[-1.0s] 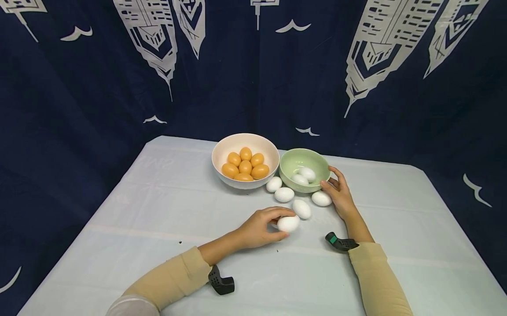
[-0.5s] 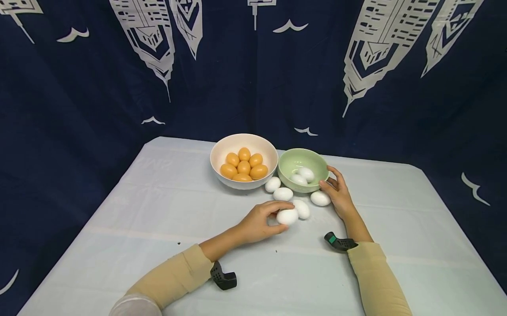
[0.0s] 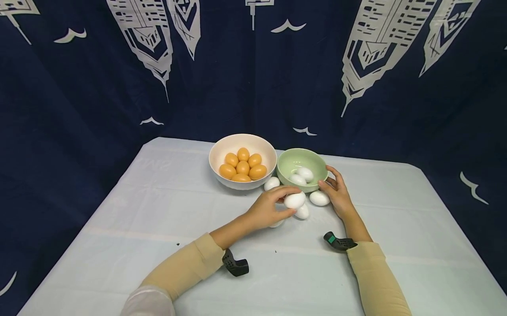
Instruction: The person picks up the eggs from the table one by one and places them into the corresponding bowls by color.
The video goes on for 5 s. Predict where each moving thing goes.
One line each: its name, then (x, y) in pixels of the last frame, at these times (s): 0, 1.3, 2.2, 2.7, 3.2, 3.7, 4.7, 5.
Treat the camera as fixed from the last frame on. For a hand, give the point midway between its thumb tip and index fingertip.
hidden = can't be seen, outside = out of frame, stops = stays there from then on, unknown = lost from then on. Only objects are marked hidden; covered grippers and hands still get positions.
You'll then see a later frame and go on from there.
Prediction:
white egg: (295, 200) (303, 167) (310, 176) stops
white egg: (276, 222) (278, 219) (289, 232) (299, 243) (312, 258) (327, 276) (351, 304) (351, 306)
left hand: (304, 201) (313, 166) (320, 175) (317, 176) (316, 174) (315, 177) (356, 305) (363, 309)

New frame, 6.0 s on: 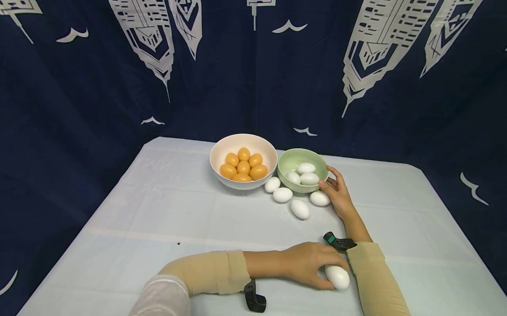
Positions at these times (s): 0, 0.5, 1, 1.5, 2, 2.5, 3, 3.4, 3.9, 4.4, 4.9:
white egg: (337, 276) (321, 241) (310, 206) (307, 185) (307, 169) (304, 165) (304, 166) (303, 168) (301, 167) (296, 167) (291, 167)
left hand: (344, 279) (328, 243) (317, 208) (315, 185) (313, 169) (311, 164) (308, 166) (308, 167) (310, 166) (310, 173) (301, 179)

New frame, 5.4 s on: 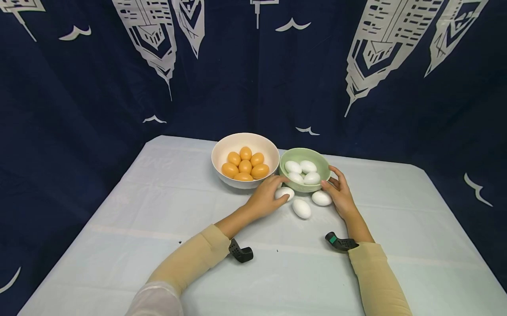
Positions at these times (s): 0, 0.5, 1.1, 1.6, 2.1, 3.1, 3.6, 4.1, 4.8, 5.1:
white egg: (302, 209) (302, 209) (302, 210) (304, 213) (305, 212) (307, 194) (302, 177) (305, 174) (307, 179) (305, 181)
left hand: (294, 188) (300, 199) (312, 208) (312, 213) (313, 213) (314, 194) (310, 177) (314, 173) stops

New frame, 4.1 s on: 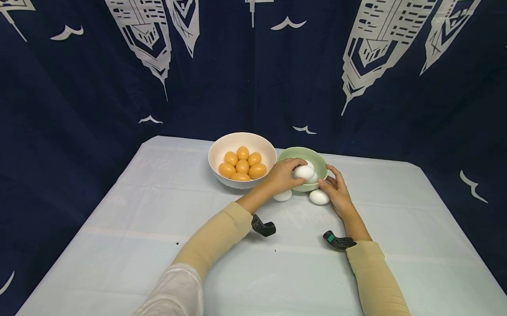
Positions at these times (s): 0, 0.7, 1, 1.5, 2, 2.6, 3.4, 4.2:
left hand: (312, 172) (312, 176) (311, 175) (307, 178) (299, 187) (294, 190) (297, 199) (296, 200)

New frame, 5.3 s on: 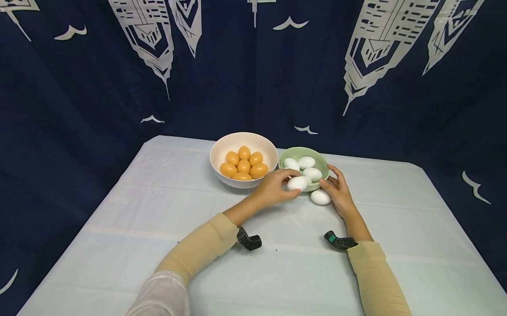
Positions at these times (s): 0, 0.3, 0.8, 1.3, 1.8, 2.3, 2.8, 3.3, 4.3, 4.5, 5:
white egg: (297, 183) (298, 178) (302, 171) stops
left hand: (306, 183) (308, 178) (312, 171) (313, 167) (311, 165) (311, 166) (309, 175) (299, 184) (281, 195) (282, 192) (285, 185)

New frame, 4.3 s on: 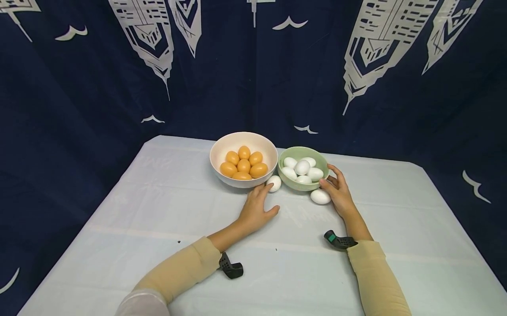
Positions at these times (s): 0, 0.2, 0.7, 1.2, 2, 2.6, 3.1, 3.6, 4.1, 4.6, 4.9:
white egg: (274, 183) (274, 183) (277, 184) (278, 187) (277, 188) (284, 178) (291, 164) (296, 158) (300, 153) stops
left hand: (281, 195) (282, 191) (285, 184) (285, 185) (285, 186) (293, 176) (300, 162) (306, 156) (308, 150) stops

